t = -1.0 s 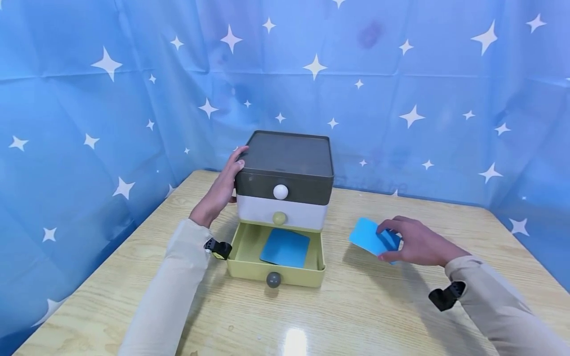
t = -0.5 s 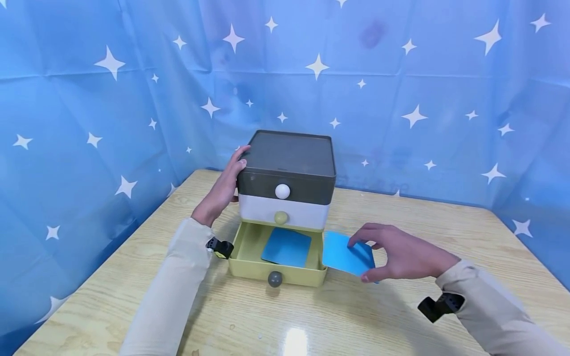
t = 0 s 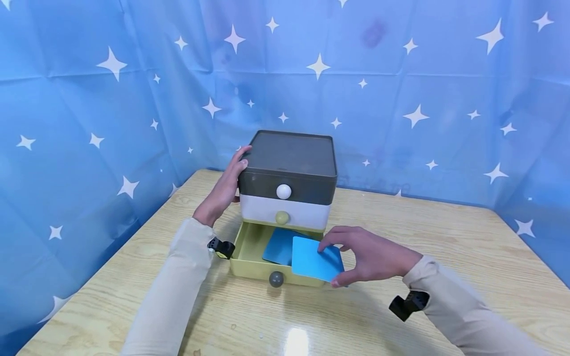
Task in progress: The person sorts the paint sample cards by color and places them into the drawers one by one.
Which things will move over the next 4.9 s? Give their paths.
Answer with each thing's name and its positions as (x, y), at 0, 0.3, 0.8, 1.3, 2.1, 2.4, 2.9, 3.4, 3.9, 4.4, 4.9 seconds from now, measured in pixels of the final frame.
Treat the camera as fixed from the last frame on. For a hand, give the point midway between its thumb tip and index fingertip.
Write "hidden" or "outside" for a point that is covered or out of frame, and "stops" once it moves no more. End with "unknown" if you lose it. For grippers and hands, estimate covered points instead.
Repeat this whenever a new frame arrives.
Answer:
blue paint sample card: (317, 260) (308, 256) (297, 254) (296, 251) (286, 247) (286, 247) (286, 247) (286, 247) (286, 245) (285, 236) hidden
light green drawer with dark knob: (279, 261) (279, 261) (279, 261) (279, 261) (279, 261) (279, 261) (279, 261) (278, 260) (278, 257) (279, 245) (280, 235)
right hand: (331, 269) (323, 266) (311, 264) (310, 260) (310, 256) (305, 258) (288, 281) (284, 291) (287, 278) (283, 260) (286, 248)

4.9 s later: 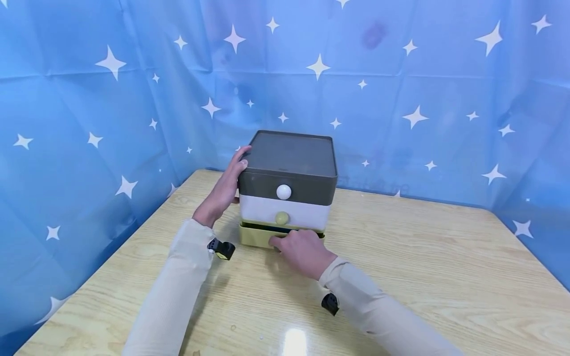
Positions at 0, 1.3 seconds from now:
right hand: (286, 248) (303, 264)

